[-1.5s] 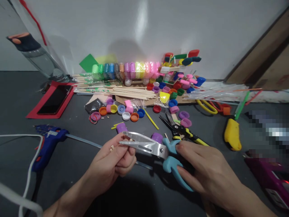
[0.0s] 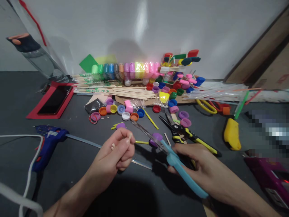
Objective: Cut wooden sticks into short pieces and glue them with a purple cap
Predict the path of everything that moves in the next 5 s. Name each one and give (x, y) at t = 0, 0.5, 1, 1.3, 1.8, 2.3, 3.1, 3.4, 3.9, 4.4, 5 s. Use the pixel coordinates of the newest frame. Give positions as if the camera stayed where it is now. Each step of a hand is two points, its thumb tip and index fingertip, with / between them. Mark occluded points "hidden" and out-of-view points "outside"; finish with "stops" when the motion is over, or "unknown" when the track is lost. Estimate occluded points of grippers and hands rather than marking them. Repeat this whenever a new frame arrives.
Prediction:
light blue scissors: (168, 153) (169, 150) (149, 156) (143, 154) (159, 148) (161, 156) stops
short wooden stick pieces: (115, 146) (125, 152) (136, 147) (137, 150) (139, 157) (112, 158) (113, 153) (112, 155) (112, 155) (111, 155) (109, 153)
left hand: (131, 135)/(133, 143) (131, 133)/(139, 129) (151, 146)/(152, 142) (149, 148)/(152, 145) (158, 153)/(151, 155) (130, 143)/(131, 146) (137, 146)/(126, 148) (137, 147)/(128, 153) (136, 146)/(129, 149) (135, 144)/(124, 150) (133, 144)/(124, 148)
right hand: (164, 163)/(175, 168) (164, 159)/(171, 165) (149, 168)/(151, 175) (147, 167)/(149, 174) (150, 165)/(155, 165) (167, 165)/(170, 164) (173, 165)/(177, 170) (174, 164)/(182, 174) (170, 166)/(173, 169) (172, 166)/(179, 173) (171, 166)/(174, 170)

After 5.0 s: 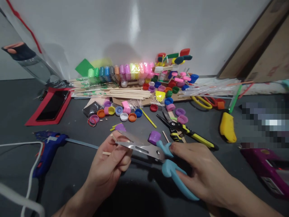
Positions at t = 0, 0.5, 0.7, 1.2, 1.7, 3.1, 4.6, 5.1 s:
light blue scissors: (158, 154) (160, 154) (160, 154) (159, 156) (159, 155) (167, 149) (170, 139) (166, 148)
short wooden stick pieces: (107, 153) (107, 154) (106, 153) (105, 154) (105, 153) (118, 141) (142, 153) (144, 166)
left hand: (130, 143)/(123, 147) (129, 141)/(123, 148) (127, 140)/(122, 149) (127, 142)/(123, 146) (126, 141)/(123, 147) (127, 137)/(127, 146) (142, 138)/(140, 150) (164, 163)/(162, 172)
right hand: (169, 162)/(173, 166) (170, 163)/(180, 172) (166, 162)/(172, 168) (168, 163)/(171, 167) (169, 163)/(174, 168) (168, 154)/(174, 163) (161, 157)/(165, 159) (160, 164)/(165, 167)

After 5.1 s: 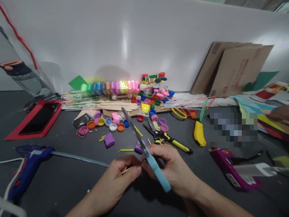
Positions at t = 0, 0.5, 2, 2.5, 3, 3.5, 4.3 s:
light blue scissors: (147, 152) (144, 153) (142, 158) (143, 157) (143, 159) (148, 153) (148, 150)
short wooden stick pieces: (128, 169) (113, 147) (109, 154) (109, 152) (110, 153) (112, 150) (108, 157)
left hand: (143, 164)/(144, 174) (115, 144)/(118, 147) (118, 151)/(116, 156) (117, 149)/(116, 156) (117, 149)/(116, 157) (113, 147)/(116, 152) (114, 139)/(115, 146)
right hand: (142, 167)/(146, 169) (151, 161)/(151, 155) (152, 163)/(153, 165) (153, 161)/(157, 167) (152, 165)/(154, 167) (150, 160)/(153, 163) (147, 156)/(152, 163)

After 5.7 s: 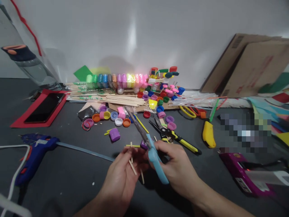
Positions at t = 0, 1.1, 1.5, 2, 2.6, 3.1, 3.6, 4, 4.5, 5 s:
light blue scissors: (151, 148) (163, 139) (148, 152) (149, 154) (148, 158) (148, 161) (149, 163) (148, 162) (150, 157) (148, 160)
short wooden stick pieces: (132, 165) (154, 182) (142, 160) (121, 145) (118, 148) (116, 151) (117, 150) (116, 150) stops
left hand: (133, 147)/(134, 147) (151, 185)/(148, 189) (148, 160)/(144, 169) (133, 146)/(126, 149) (134, 150)/(121, 154) (130, 150)/(123, 151) (132, 152)/(122, 155) (132, 151)/(120, 155) (128, 150)/(120, 159) (130, 152)/(120, 154)
right hand: (146, 155)/(149, 162) (157, 146)/(164, 154) (153, 162)/(157, 167) (155, 160)/(159, 158) (157, 163)/(160, 162) (155, 169)/(157, 167) (152, 177)/(157, 172) (157, 169)/(159, 168) (158, 163)/(163, 169) (158, 167)/(162, 170)

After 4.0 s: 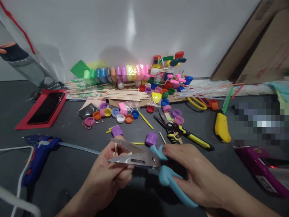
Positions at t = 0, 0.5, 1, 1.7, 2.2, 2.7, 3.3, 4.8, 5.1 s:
light blue scissors: (154, 160) (156, 155) (154, 158) (158, 152) (154, 159) (158, 153) (160, 150) (152, 154) (151, 155)
short wooden stick pieces: (117, 150) (117, 150) (115, 149) (114, 149) (113, 149) (113, 149) (114, 148) (111, 159) (112, 159)
left hand: (134, 151)/(122, 155) (130, 151)/(122, 161) (132, 154)/(122, 154) (127, 147)/(123, 153) (130, 150)/(122, 153) (125, 150)/(122, 156) (125, 147)/(124, 156) (124, 139)/(114, 145) (124, 142)/(115, 146)
right hand: (164, 168)/(166, 167) (165, 162)/(170, 168) (164, 167)/(170, 169) (163, 161)/(168, 165) (163, 166)/(166, 168) (166, 161)/(169, 165) (165, 158)/(170, 165) (166, 161)/(166, 159) (167, 161)/(167, 161)

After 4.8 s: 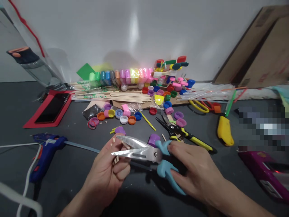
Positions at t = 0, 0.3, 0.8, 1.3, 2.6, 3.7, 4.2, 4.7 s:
light blue scissors: (154, 155) (154, 155) (162, 146) (154, 157) (159, 150) (154, 157) (160, 139) (160, 138)
short wooden stick pieces: (116, 159) (117, 158) (120, 156) (116, 161) (118, 158) (116, 161) (119, 157) (121, 147)
left hand: (128, 139)/(118, 144) (129, 142)/(119, 146) (128, 138)/(122, 148) (132, 147)/(120, 152) (128, 141)/(122, 151) (127, 142)/(118, 151) (123, 138)/(123, 143) (121, 135)/(125, 128)
right hand: (168, 162)/(168, 161) (169, 162)/(170, 162) (170, 154)/(174, 160) (168, 161)/(171, 164) (167, 158)/(171, 164) (166, 164)/(172, 171) (168, 147)/(173, 153) (170, 145)/(171, 146)

